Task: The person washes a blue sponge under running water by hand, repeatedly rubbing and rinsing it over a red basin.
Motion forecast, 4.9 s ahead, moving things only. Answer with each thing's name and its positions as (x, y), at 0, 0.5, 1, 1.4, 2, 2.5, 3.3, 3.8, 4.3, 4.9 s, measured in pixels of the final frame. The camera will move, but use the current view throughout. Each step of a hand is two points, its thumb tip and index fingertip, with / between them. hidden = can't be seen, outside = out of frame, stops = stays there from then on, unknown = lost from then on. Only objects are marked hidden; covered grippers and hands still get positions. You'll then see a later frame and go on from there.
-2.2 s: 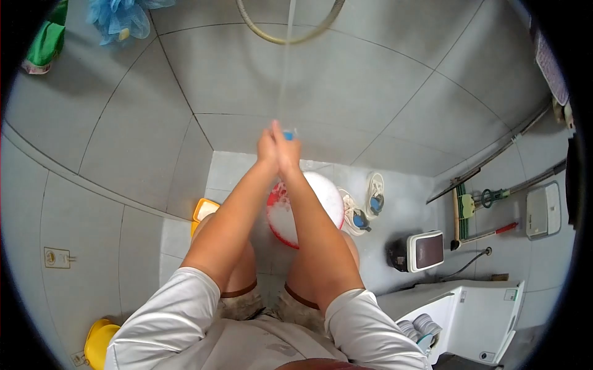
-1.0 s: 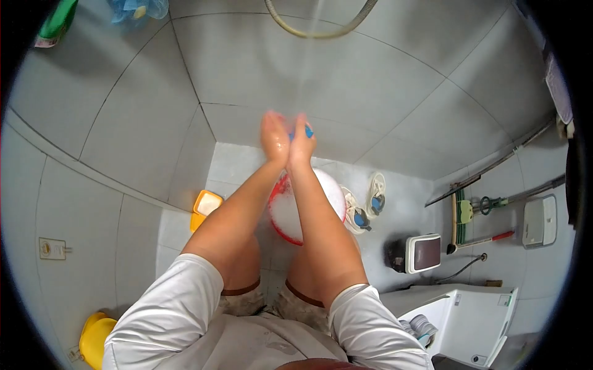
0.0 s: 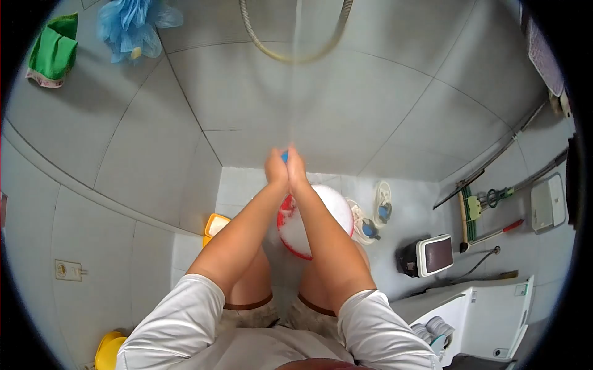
left hand: (274, 147)/(285, 151) (274, 147)/(285, 150) (279, 142)/(287, 152) (284, 140)/(286, 149) (299, 146)/(301, 150) (290, 159)/(290, 148) (277, 148)/(284, 155) (284, 148)/(293, 150) stops
right hand: (293, 140)/(280, 153) (296, 139)/(280, 151) (295, 140)/(281, 152) (297, 137)/(282, 147) (310, 133)/(295, 142) (291, 138)/(287, 144) (285, 141)/(280, 156) (288, 147)/(282, 157) stops

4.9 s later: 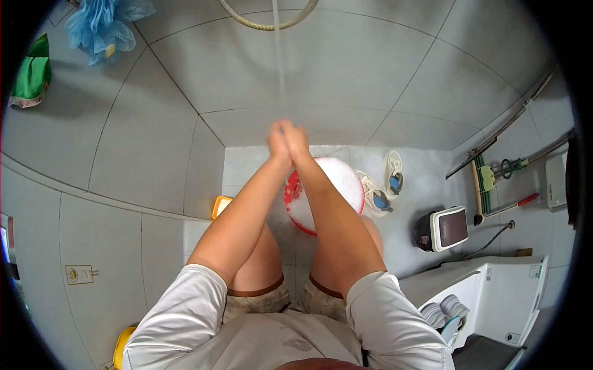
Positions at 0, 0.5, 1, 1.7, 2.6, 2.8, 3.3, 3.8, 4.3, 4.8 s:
blue sponge cloth: (284, 134) (285, 132) (287, 131) (287, 124) (290, 132) (296, 129) (291, 127) (289, 132) (291, 127) (294, 127)
left hand: (277, 120)/(289, 123) (280, 121)/(291, 121) (283, 115)/(296, 120) (300, 120)/(301, 125) (294, 110)/(299, 118) (302, 107)/(309, 119) (301, 113)/(306, 122) (283, 107)/(293, 115) (275, 109)/(292, 116) (287, 115)/(290, 122)
right hand: (286, 121)/(284, 132) (291, 117)/(285, 129) (295, 110)/(288, 123) (297, 110)/(303, 115) (297, 114)/(294, 114) (312, 107)/(293, 117) (305, 113)/(294, 117) (296, 110)/(289, 118) (283, 128)/(296, 115) (304, 112)/(303, 112)

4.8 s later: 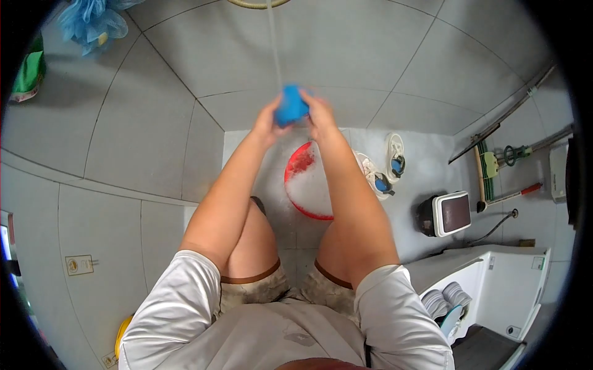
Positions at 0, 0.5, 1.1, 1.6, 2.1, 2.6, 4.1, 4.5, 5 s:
blue sponge cloth: (291, 106) (295, 117) (289, 138) (293, 141) (295, 152) (302, 147) (296, 144) (288, 149) (281, 158)
left hand: (283, 94)/(287, 102) (271, 120)/(265, 114) (297, 130)/(292, 125) (304, 145)/(305, 146) (306, 149)/(307, 148) (308, 146)/(300, 158) (286, 151)/(286, 146) (274, 127)/(285, 126) (288, 134)/(288, 125)
right hand: (300, 90)/(300, 92) (314, 90)/(305, 93) (279, 98)/(272, 104) (307, 91)/(307, 113) (310, 93)/(312, 116) (306, 99)/(305, 119) (297, 155)/(291, 141) (272, 151)/(277, 132) (265, 159)/(265, 156)

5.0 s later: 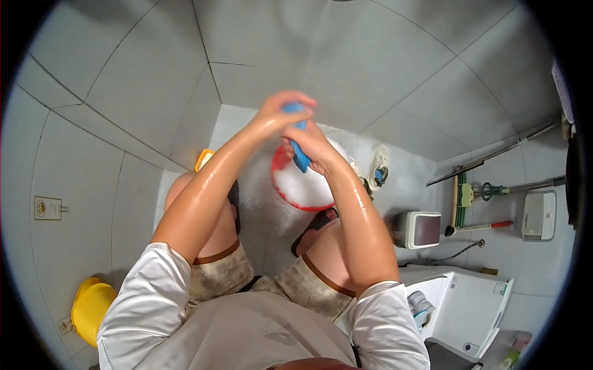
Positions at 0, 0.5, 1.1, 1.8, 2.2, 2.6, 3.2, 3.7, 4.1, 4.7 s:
blue sponge cloth: (297, 134) (287, 156) (287, 157) (297, 136) (297, 161) (288, 161) (287, 150) (297, 167) (281, 167) (291, 161)
left hand: (311, 114)/(310, 106) (309, 94)/(305, 106) (311, 100)/(309, 112) (292, 107)/(295, 107) (288, 148)/(297, 141) (280, 167)/(276, 159) (290, 163)/(281, 166) (288, 161)/(300, 148) (277, 175)/(277, 167) (300, 165)/(281, 164)
right hand: (283, 131)/(282, 129) (276, 144)/(270, 144) (267, 159)/(268, 156) (293, 140)/(294, 143) (291, 168)/(293, 170) (288, 167)/(291, 166) (288, 150)/(291, 150) (286, 178)/(292, 178) (287, 165)/(278, 141) (289, 139)/(285, 137)

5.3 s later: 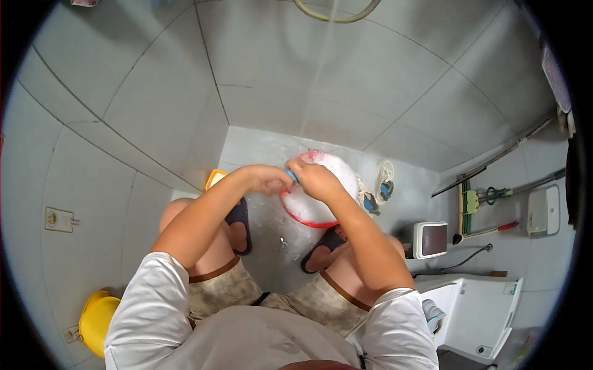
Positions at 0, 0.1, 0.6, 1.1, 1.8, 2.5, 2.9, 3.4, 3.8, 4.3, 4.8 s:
blue sponge cloth: (291, 176) (290, 178) (303, 180) (292, 201) (300, 181) (308, 130) (311, 108) (307, 104) (301, 99) (300, 102) (297, 108)
left hand: (293, 185)/(284, 184) (291, 189)/(283, 187) (290, 179)/(306, 163) (283, 206)/(284, 193) (305, 192)/(292, 190) (304, 123)/(306, 118) (306, 106)/(316, 110) (302, 103)/(300, 98) (295, 98)/(299, 93) (295, 94)/(309, 99) (306, 100)/(317, 110)
right hand: (298, 180)/(294, 165) (297, 187)/(292, 173) (297, 174)/(295, 184) (286, 213)/(285, 214) (301, 177)/(302, 170) (306, 124)/(312, 117) (312, 107)/(317, 108) (313, 101)/(315, 100) (305, 99)/(311, 89) (307, 92)/(312, 87) (289, 103)/(298, 94)

